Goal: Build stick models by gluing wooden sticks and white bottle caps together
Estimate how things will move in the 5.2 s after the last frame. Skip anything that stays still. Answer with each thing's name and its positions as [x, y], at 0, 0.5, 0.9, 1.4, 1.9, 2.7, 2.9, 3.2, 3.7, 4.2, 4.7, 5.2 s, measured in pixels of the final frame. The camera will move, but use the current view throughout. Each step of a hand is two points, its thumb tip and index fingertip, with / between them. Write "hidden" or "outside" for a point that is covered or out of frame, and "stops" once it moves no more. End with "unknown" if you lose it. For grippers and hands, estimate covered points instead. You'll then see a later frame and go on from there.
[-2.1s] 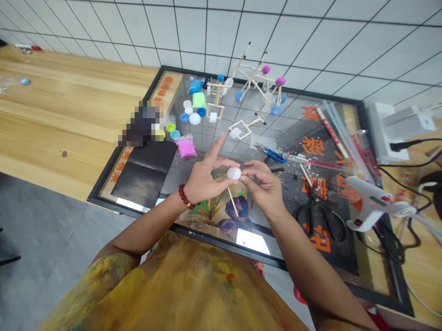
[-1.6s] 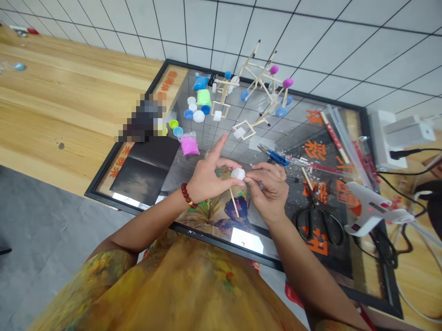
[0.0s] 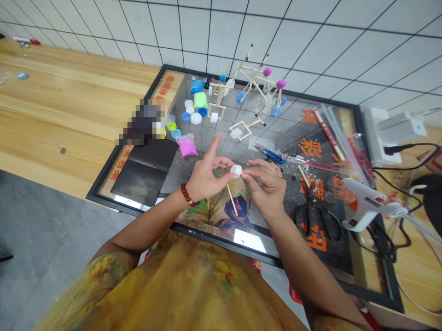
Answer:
wooden stick with two white bottle caps: [236, 172] [249, 168] [257, 164] [249, 167] [253, 170] [251, 176] [251, 176] [251, 176] [240, 173] [239, 174] [248, 166] [244, 164]
left hand: [239, 177]/[219, 132] [240, 179]/[223, 134] [242, 185]/[236, 150] [241, 178]/[234, 150] [238, 177]/[232, 144] [237, 182]/[232, 142] [236, 181]/[231, 142] [236, 182]/[227, 138] [242, 179]/[228, 132] [238, 174]/[225, 135] [244, 184]/[236, 155] [238, 173]/[229, 147]
right hand: [243, 173]/[239, 175] [248, 168]/[250, 166] [258, 163]/[255, 165] [242, 170]/[247, 166] [245, 173]/[261, 159] [242, 178]/[260, 160] [241, 179]/[257, 162] [242, 177]/[257, 164] [237, 178]/[243, 164] [236, 176]/[237, 173] [249, 167]/[248, 164] [247, 171]/[252, 154]

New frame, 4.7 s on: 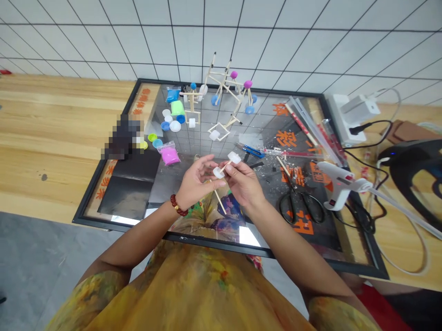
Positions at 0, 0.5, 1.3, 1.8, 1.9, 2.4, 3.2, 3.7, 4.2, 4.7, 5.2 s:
wooden stick with two white bottle caps: [227, 165] [222, 165] [220, 171] [220, 173] [220, 173] [220, 174] [219, 173] [220, 172] [240, 160] [235, 163] [231, 166]
left hand: [225, 184]/[215, 157] [217, 174]/[206, 150] [218, 178]/[210, 149] [223, 181]/[210, 147] [224, 179]/[207, 146] [222, 180]/[209, 146] [222, 180]/[206, 145] [227, 184]/[206, 145] [218, 174]/[209, 151] [233, 185]/[222, 160] [232, 177]/[227, 166]
right hand: [226, 167]/[226, 164] [224, 171]/[229, 154] [224, 174]/[221, 165] [227, 172]/[219, 174] [227, 172]/[220, 175] [227, 173]/[219, 174] [229, 172]/[220, 174] [228, 172]/[218, 171] [238, 160]/[239, 158] [235, 159]/[234, 162] [229, 164]/[230, 166]

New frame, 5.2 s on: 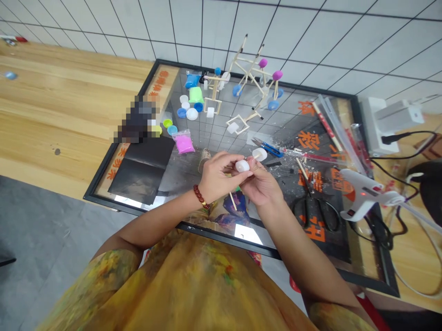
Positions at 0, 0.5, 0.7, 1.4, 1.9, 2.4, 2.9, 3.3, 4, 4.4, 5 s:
wooden stick with two white bottle caps: [250, 161] [250, 162] [250, 162] [249, 162] [250, 161] [246, 165] [238, 167] [233, 156] [233, 161] [234, 163] [237, 167]
left hand: [250, 173]/[246, 160] [253, 172]/[247, 163] [252, 175]/[248, 157] [251, 175]/[251, 158] [254, 177]/[251, 158] [234, 161]/[234, 157] [241, 165]/[238, 163] [233, 156]/[231, 156] [238, 163]/[232, 154] [238, 167]/[238, 159] [236, 167]/[239, 170]
right hand: [249, 159]/[249, 160] [250, 159]/[249, 161] [248, 159]/[248, 160] [244, 162]/[247, 160] [246, 160]/[247, 160] [243, 167]/[244, 162] [236, 173]/[244, 157] [230, 176]/[244, 157] [240, 170]/[241, 155] [238, 169]/[241, 154] [238, 171]/[237, 160]

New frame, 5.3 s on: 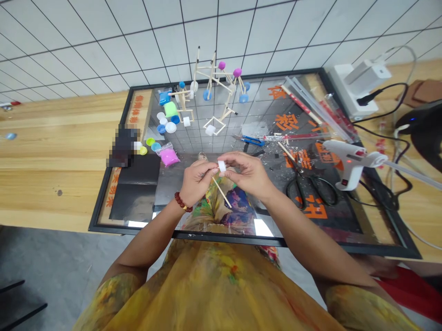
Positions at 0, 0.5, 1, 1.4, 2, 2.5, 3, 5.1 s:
wooden stick with two white bottle caps: [219, 167] [220, 167] [222, 167] [218, 166] [220, 177] [220, 177] [226, 183] [202, 160]
left hand: [219, 169]/[222, 171] [220, 168]/[221, 172] [220, 171]/[223, 169] [219, 170]/[221, 167] [224, 174]/[227, 174] [225, 175]/[227, 173] [232, 188]/[233, 179] [204, 155]/[210, 156]
right hand: [218, 173]/[216, 162] [219, 173]/[217, 160] [219, 173]/[219, 160] [226, 165]/[224, 148] [237, 169]/[236, 159] [231, 168]/[232, 159] [239, 184]/[243, 165] [359, 177]/[373, 175]

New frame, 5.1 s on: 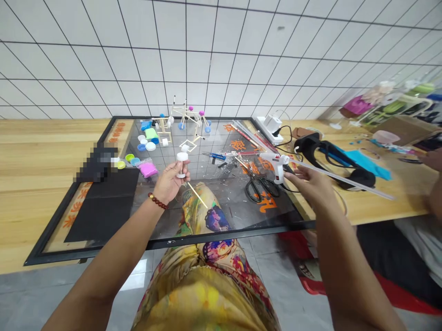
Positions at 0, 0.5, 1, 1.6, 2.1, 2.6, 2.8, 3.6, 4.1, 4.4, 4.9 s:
wooden stick with two white bottle caps: [182, 165] [182, 171] [184, 170] [193, 171] [194, 173] [194, 173] [194, 171] [194, 172] [194, 172] [195, 173] [192, 171]
white hot glue gun: [276, 162] [285, 158] [252, 162] [235, 156] [232, 155] [234, 157] [234, 157] [233, 158] [234, 158] [238, 156] [244, 146]
left hand: [183, 161]/[188, 162] [179, 158]/[186, 171] [194, 173]/[186, 176] [195, 172]/[197, 173] [196, 172]/[199, 173] [197, 173]/[198, 174] [197, 172]/[197, 174] [197, 172]/[199, 174] [198, 173]/[199, 175] [197, 173]/[198, 173] [194, 173]/[193, 170]
right hand: [285, 174]/[292, 174] [277, 160]/[279, 169] [243, 168]/[238, 170] [229, 165]/[235, 173] [225, 164]/[235, 172] [227, 166]/[235, 172] [227, 166]/[233, 170] [226, 169]/[233, 172] [226, 167]/[236, 172] [230, 165]/[236, 170] [234, 151]/[234, 162]

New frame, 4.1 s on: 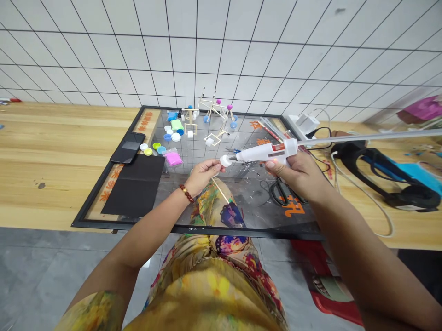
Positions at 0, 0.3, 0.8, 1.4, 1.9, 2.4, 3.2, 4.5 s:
wooden stick with two white bottle caps: [221, 165] [222, 165] [218, 163] [215, 161] [214, 160] [205, 153] [214, 159] [224, 172]
white hot glue gun: [271, 153] [275, 151] [284, 141] [285, 144] [319, 153] [308, 151] [248, 168] [250, 165]
left hand: [225, 165]/[225, 167] [225, 165]/[224, 166] [222, 165]/[219, 162] [219, 160]/[217, 160] [218, 160]/[213, 158] [207, 150]/[205, 150] [218, 160]/[214, 158] [232, 177]/[232, 164]
right hand: [262, 161]/[270, 168] [266, 159]/[270, 166] [272, 146]/[268, 157] [276, 148]/[270, 148] [299, 157]/[304, 152] [287, 156]/[290, 150] [247, 184]/[253, 173] [224, 176]/[221, 180]

